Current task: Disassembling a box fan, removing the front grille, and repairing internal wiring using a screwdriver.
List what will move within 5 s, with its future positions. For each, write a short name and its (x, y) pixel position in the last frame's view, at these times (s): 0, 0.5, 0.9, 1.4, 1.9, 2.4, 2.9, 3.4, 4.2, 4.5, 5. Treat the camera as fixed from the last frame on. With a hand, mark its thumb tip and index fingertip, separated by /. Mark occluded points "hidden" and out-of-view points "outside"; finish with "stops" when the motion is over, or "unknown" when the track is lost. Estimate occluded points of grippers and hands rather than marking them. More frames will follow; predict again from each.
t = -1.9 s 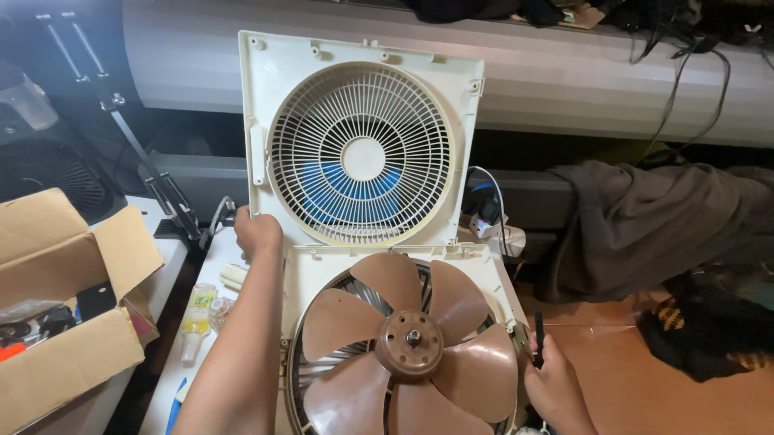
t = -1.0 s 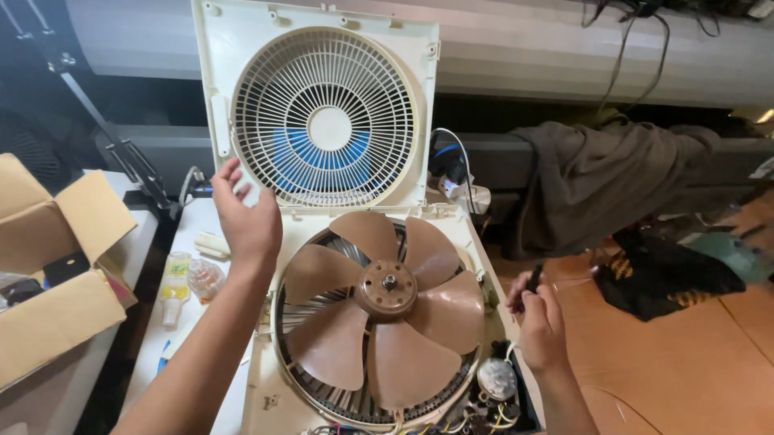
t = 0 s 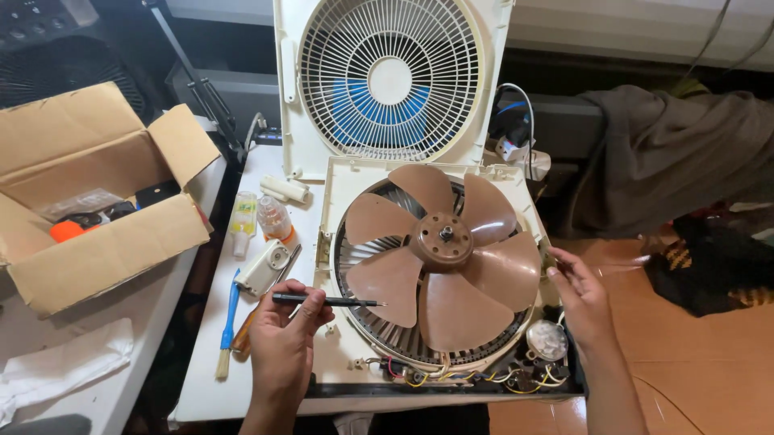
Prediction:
slim black screwdriver: (317, 300) (435, 301) (528, 329) (540, 334) (541, 349) (536, 350) (548, 348) (547, 343) (532, 337) (539, 342) (559, 350)
left hand: (317, 296)/(304, 289) (452, 311)/(432, 301) (541, 349)/(541, 324) (543, 352)/(542, 324) (544, 358)/(551, 336) (535, 356)/(551, 341) (555, 363)/(555, 348) (558, 356)/(559, 350) (543, 352)/(543, 338) (545, 355)/(555, 344) (554, 360)/(565, 353)
right hand: (550, 273)/(550, 250) (540, 275)/(535, 258) (535, 281)/(527, 272) (536, 280)/(527, 274) (533, 282)/(526, 273) (532, 280)/(526, 275) (534, 282)/(528, 276) (536, 283)/(533, 269) (538, 283)/(531, 278) (538, 283)/(531, 278) (602, 344)/(575, 300)

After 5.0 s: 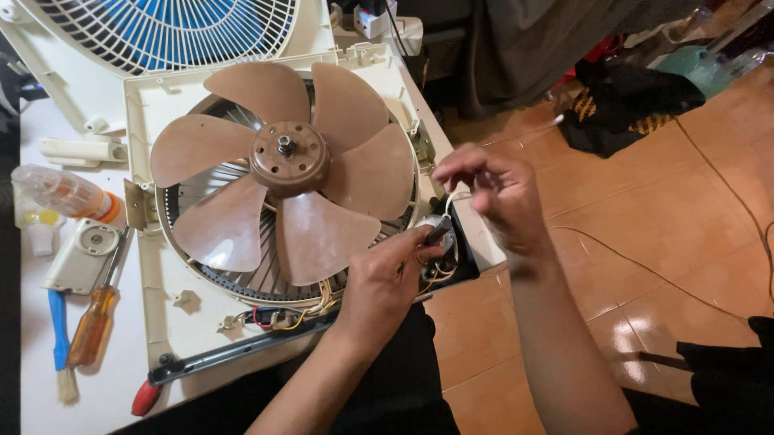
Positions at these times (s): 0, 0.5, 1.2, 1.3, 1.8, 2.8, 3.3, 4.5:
right hand: (464, 214)/(439, 175) (429, 240)/(434, 229) (417, 226)/(423, 209) (419, 231)/(421, 217) (426, 240)/(429, 215) (443, 229)/(442, 214) (437, 237)/(440, 222) (438, 230)/(446, 230)

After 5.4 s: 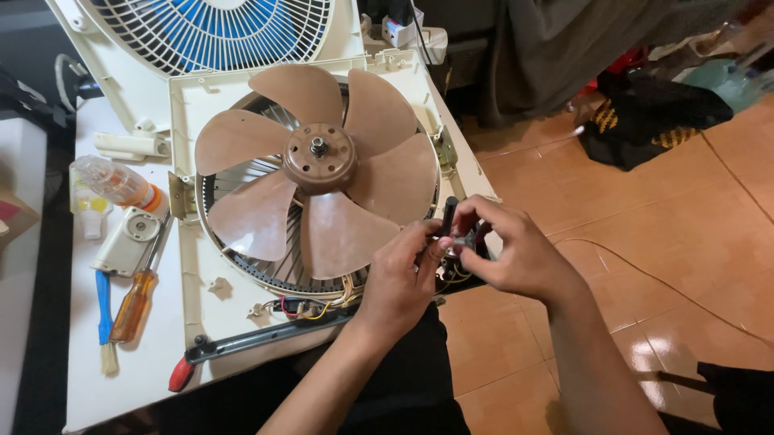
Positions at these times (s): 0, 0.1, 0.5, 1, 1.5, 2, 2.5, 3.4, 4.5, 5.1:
slim black screwdriver: (446, 221) (448, 220) (452, 225) (455, 240) (449, 241) (430, 226) (428, 225) (430, 224) (428, 225) (441, 228)
left hand: (446, 237)/(449, 229) (447, 237)/(449, 229) (454, 242)/(448, 230) (457, 249)/(449, 238) (457, 253)/(455, 244) (439, 241)/(440, 228) (440, 240)/(438, 227) (436, 243)/(441, 230) (441, 240)/(441, 224) (449, 244)/(448, 232)
right hand: (462, 245)/(454, 230) (454, 259)/(453, 229) (449, 261)/(466, 250) (446, 258)/(469, 256) (448, 264)/(466, 257) (446, 271)/(451, 251) (454, 263)/(460, 263) (437, 275)/(456, 265) (445, 268)/(450, 249) (443, 264)/(454, 250)

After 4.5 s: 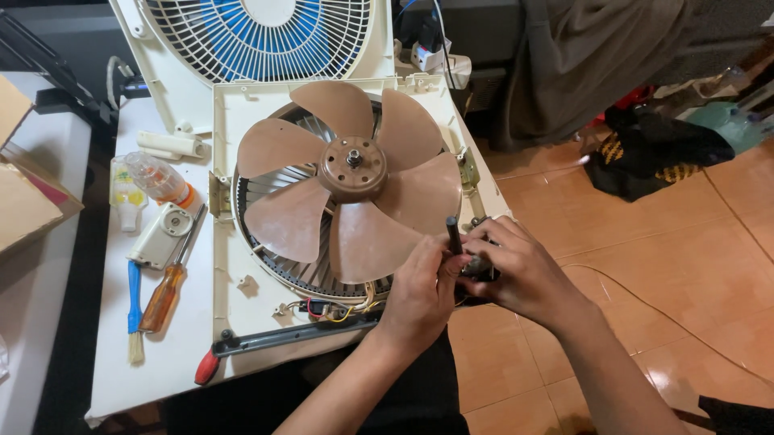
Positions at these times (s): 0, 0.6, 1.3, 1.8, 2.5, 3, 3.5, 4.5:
slim black screwdriver: (453, 238) (466, 242) (472, 247) (470, 266) (443, 254) (446, 235) (309, 281) (120, 281)
left hand: (466, 253)/(466, 238) (472, 258)/(471, 246) (475, 259)/(475, 247) (484, 268)/(468, 258) (470, 264)/(458, 256) (444, 255)/(449, 242) (305, 289)/(302, 274) (135, 281)/(139, 272)
right hand: (463, 282)/(470, 263) (461, 278)/(473, 265) (462, 277)/(477, 267) (464, 275)/(469, 270) (469, 271)/(471, 276) (463, 254)/(468, 236) (346, 294)/(339, 274) (363, 321)/(348, 281)

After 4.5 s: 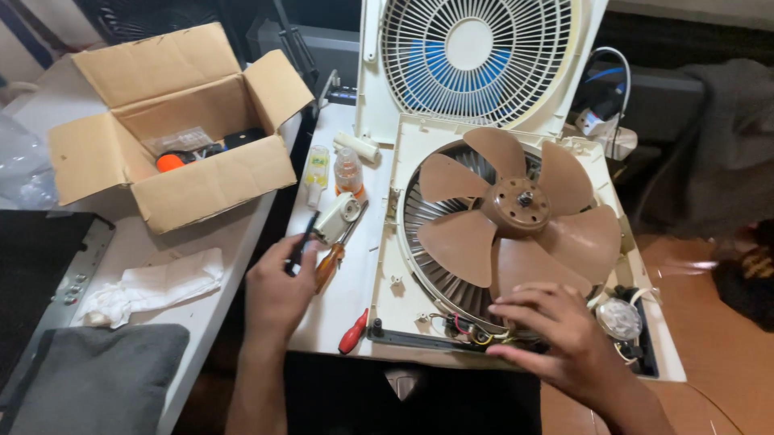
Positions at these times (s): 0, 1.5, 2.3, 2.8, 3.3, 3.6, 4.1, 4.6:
slim black screwdriver: (301, 244) (656, 279) (662, 291) (685, 283) (685, 282) (679, 282) (681, 284) (680, 288)
left hand: (313, 247)/(313, 241) (661, 293)/(659, 282) (637, 298)/(667, 293) (643, 297)/(665, 300) (648, 294)/(659, 300) (650, 300)/(647, 296) (657, 303)/(651, 302) (655, 302)/(662, 299)
right hand: (495, 350)/(495, 308) (614, 336)/(654, 294) (706, 316)/(696, 290) (694, 276)/(702, 271) (691, 274)/(693, 272) (682, 281)/(683, 276) (687, 275)/(693, 270) (687, 284)/(704, 270)

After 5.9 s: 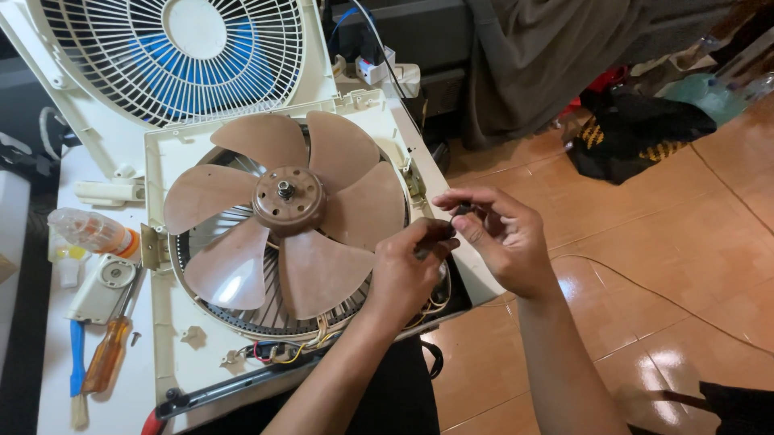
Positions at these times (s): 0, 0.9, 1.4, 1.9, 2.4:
slim black screwdriver: (453, 220) (442, 231) (437, 224) (427, 217) (428, 218)
left hand: (453, 242)/(451, 228) (456, 242)/(440, 232) (449, 239)/(434, 232) (444, 230)/(442, 231) (443, 227)/(448, 229)
right hand: (449, 221)/(451, 190) (460, 233)/(448, 211) (443, 260)/(443, 256) (440, 258)/(440, 250) (431, 252)/(435, 251)

